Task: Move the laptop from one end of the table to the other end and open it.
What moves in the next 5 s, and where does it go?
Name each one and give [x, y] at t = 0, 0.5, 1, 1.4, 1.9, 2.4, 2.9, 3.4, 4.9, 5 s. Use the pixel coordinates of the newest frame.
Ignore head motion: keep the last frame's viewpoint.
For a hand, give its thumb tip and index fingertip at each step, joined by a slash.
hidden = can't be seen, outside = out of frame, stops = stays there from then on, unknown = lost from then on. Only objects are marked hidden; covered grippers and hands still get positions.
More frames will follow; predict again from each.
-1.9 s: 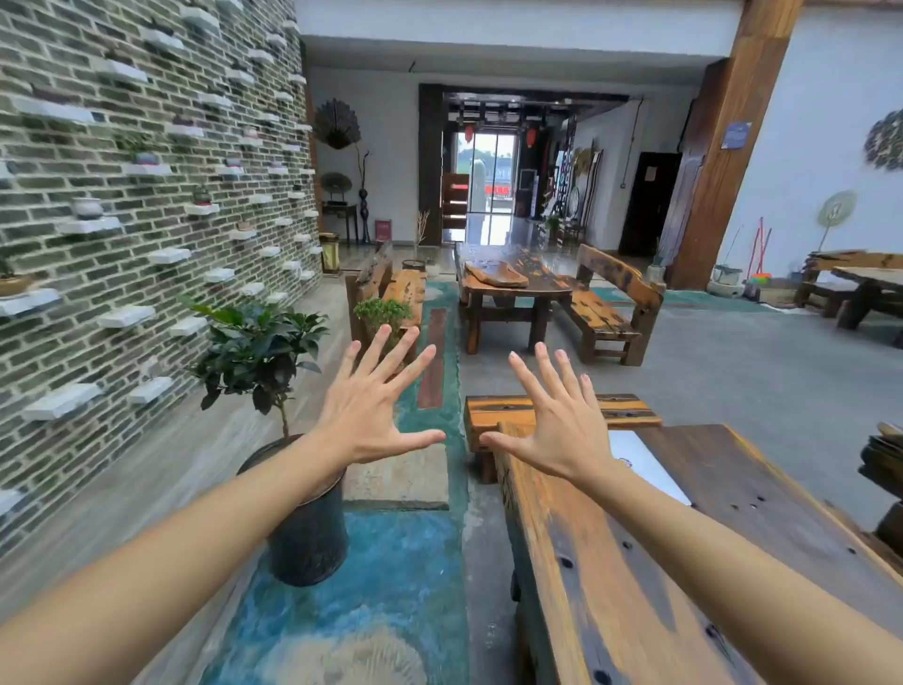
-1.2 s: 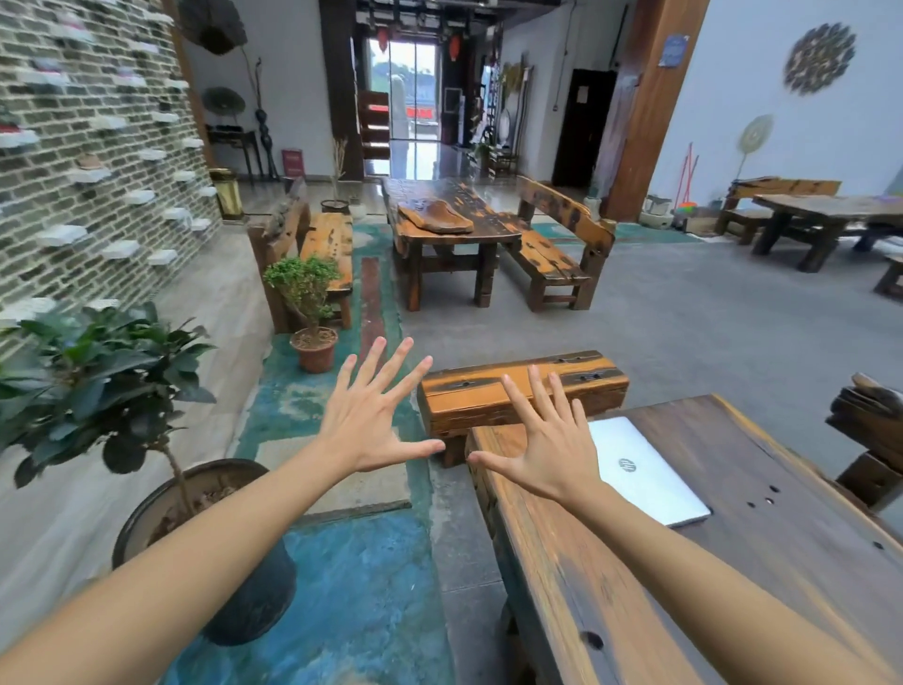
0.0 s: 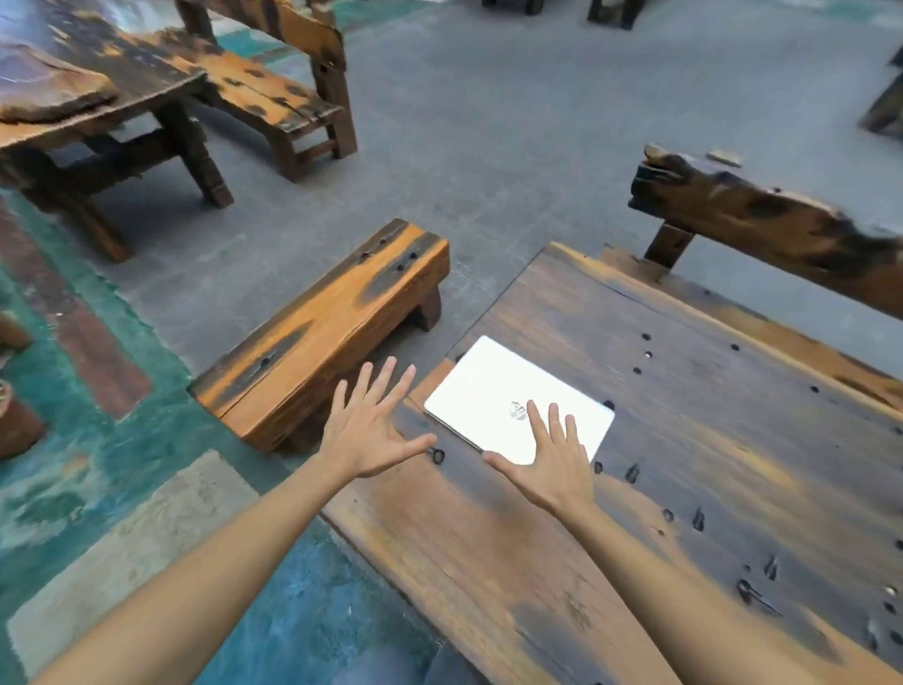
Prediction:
silver HP laptop: [518, 410] [518, 410] [521, 409] [516, 416] [525, 415] [534, 482] [603, 643] outside outside outside
left hand: [435, 432]/[411, 362] [469, 373]/[470, 354] [484, 373]/[470, 357] [459, 377]/[463, 367] [451, 376]/[465, 360] [462, 416]/[483, 396] [534, 523]/[562, 503] outside outside outside
right hand: [486, 449]/[535, 397] [560, 412]/[616, 437] [562, 422]/[610, 455] [574, 446]/[589, 451] [591, 459]/[611, 450] [595, 560]/[627, 559] outside outside outside outside

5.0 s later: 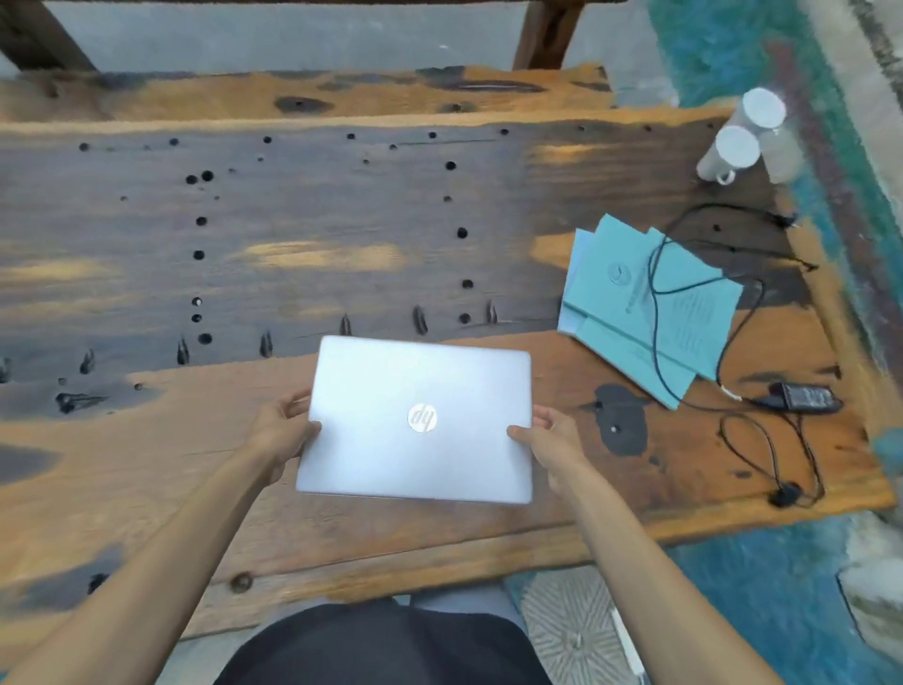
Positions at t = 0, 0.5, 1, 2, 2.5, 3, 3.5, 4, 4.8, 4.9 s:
silver HP laptop: [420, 418] [420, 396] [417, 396] [421, 397] [423, 393] [426, 382] [425, 376] [426, 380] [420, 342] [420, 340]
left hand: [312, 430]/[312, 397] [325, 409]/[327, 369] [322, 406]/[324, 367] [329, 410]/[321, 390] [334, 405]/[334, 382] [301, 425]/[318, 421] [303, 451]/[327, 431] [360, 482]/[358, 434] [353, 500]/[364, 438] [353, 498]/[364, 438]
right hand: [509, 433]/[520, 416] [506, 375]/[515, 360] [499, 368]/[508, 352] [502, 371]/[513, 357] [500, 374]/[516, 357] [442, 447]/[422, 382] [437, 449]/[400, 399] [433, 391]/[411, 347] [413, 252]/[403, 211] [404, 241]/[402, 197]

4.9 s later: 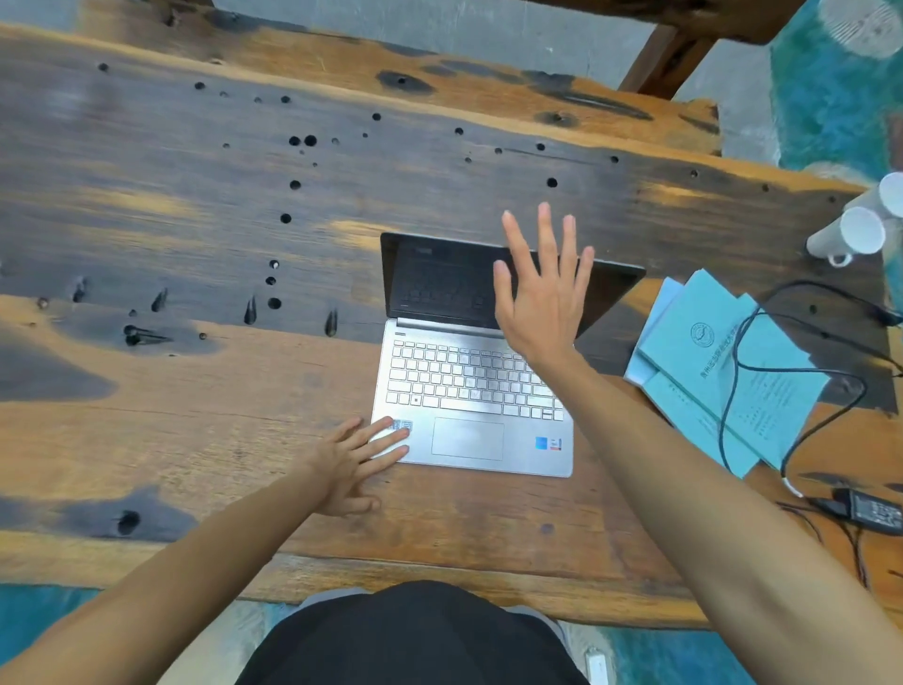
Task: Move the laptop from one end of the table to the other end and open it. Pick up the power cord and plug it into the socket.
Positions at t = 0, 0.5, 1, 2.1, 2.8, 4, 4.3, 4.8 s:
silver HP laptop: [480, 353] [481, 346] [479, 345] [459, 347] stops
black power cord with adapter: [871, 511] [871, 511] [871, 511] [871, 511] [871, 511] [881, 509] outside outside
left hand: [385, 501]/[407, 442] [384, 497]/[405, 441] [390, 492]/[411, 444] [709, 434]/[722, 381] outside outside outside [895, 211]/[886, 194]
right hand: [508, 261]/[518, 216] [500, 228]/[515, 184] [503, 252]/[520, 203] [851, 475]/[888, 443] outside outside outside outside

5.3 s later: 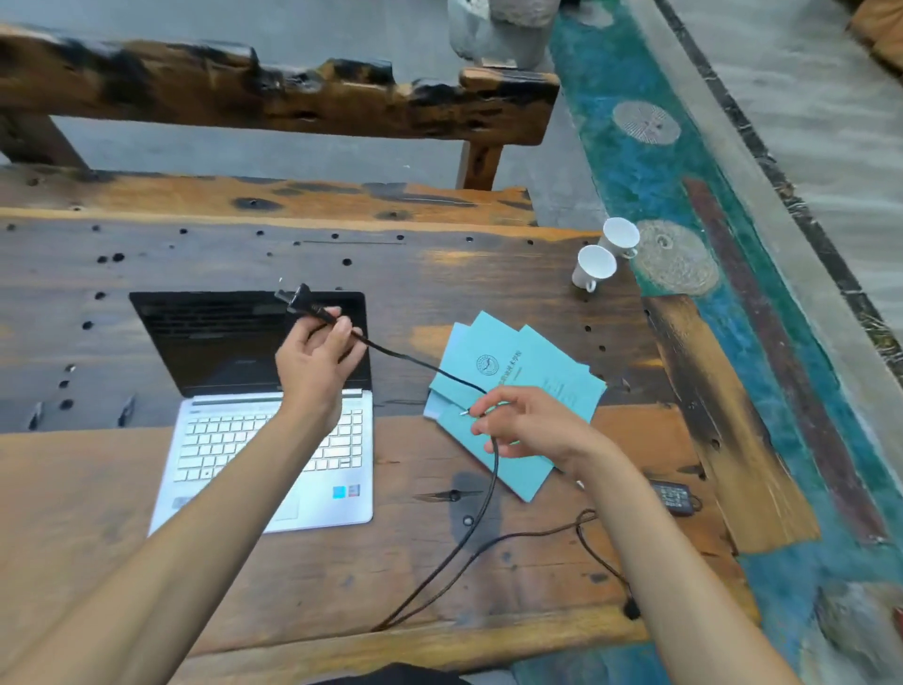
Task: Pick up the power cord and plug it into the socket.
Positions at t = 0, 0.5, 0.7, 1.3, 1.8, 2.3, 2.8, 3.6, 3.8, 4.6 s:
black power cord with adapter: [669, 497] [655, 493] [655, 491] [657, 488] [648, 498] [647, 499] [647, 496] [646, 486] [638, 482] [671, 498]
left hand: [345, 324]/[341, 315] [292, 409]/[295, 405] [290, 419]/[292, 419] [284, 423]/[303, 426] [307, 420]/[305, 404] [305, 423]/[305, 407] [305, 422]/[306, 408] [322, 413]/[320, 405] [350, 416]/[352, 399] [604, 423]/[610, 402]
right hand: [483, 426]/[477, 419] [425, 452]/[426, 433] [414, 447]/[409, 429] [386, 433]/[387, 423] [381, 420]/[390, 410] [380, 415]/[385, 406] [379, 419]/[384, 405] [370, 431]/[389, 393] [350, 440]/[350, 416] [594, 426]/[588, 404]

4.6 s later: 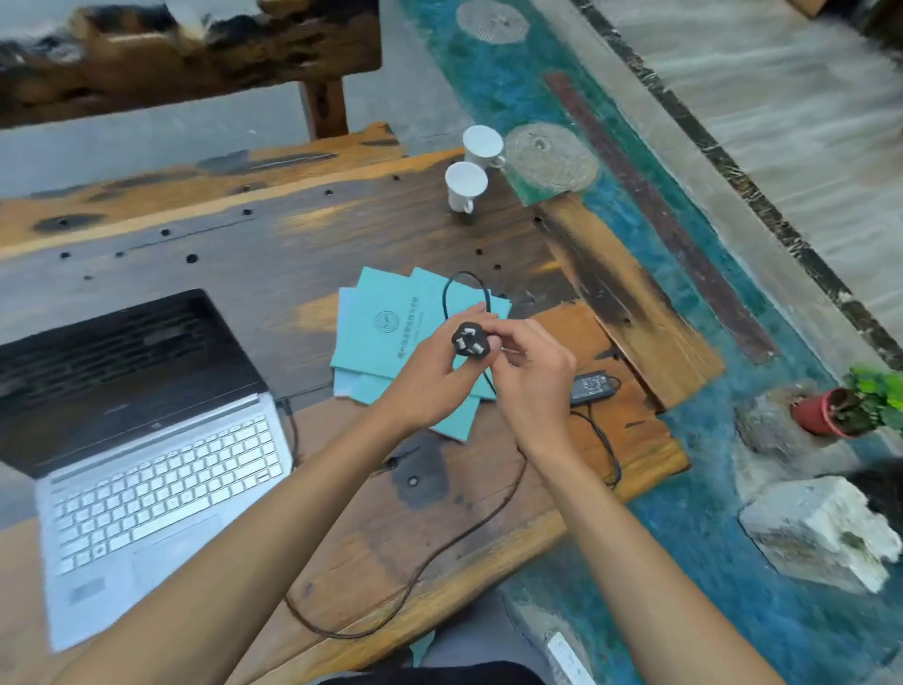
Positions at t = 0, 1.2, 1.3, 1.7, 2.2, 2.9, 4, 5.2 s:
black power cord with adapter: [590, 387] [611, 391] [628, 401] [702, 505] outside outside [483, 596] [496, 603]
left hand: [501, 340]/[504, 316] [600, 409]/[606, 376] [615, 416]/[628, 384] [673, 499]/[706, 485] outside outside [481, 598]/[485, 609] [500, 603]/[522, 604]
right hand: [496, 345]/[482, 325] [748, 401]/[747, 401] [766, 406]/[768, 407] [846, 489]/[846, 491] outside outside outside/[574, 672] [564, 658]/[568, 648]

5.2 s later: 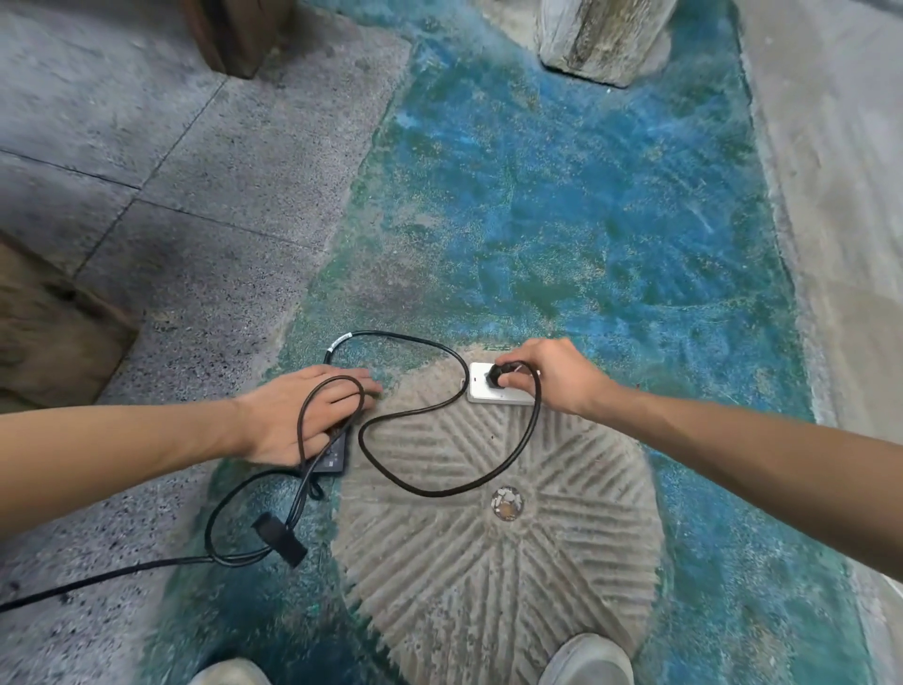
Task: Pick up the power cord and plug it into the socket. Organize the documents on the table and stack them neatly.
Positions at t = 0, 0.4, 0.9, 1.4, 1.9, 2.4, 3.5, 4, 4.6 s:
black power cord with adapter: [329, 441] [324, 457] [313, 470] [305, 478] stops
left hand: [334, 431]/[374, 390] [373, 413]/[392, 359] [372, 417]/[392, 369] [368, 397]/[396, 358] [389, 319]/[427, 246] unknown
right hand: [503, 381]/[498, 366] [493, 383]/[489, 367] [494, 392]/[487, 361] [491, 396]/[480, 348] [520, 274]/[520, 221] unknown

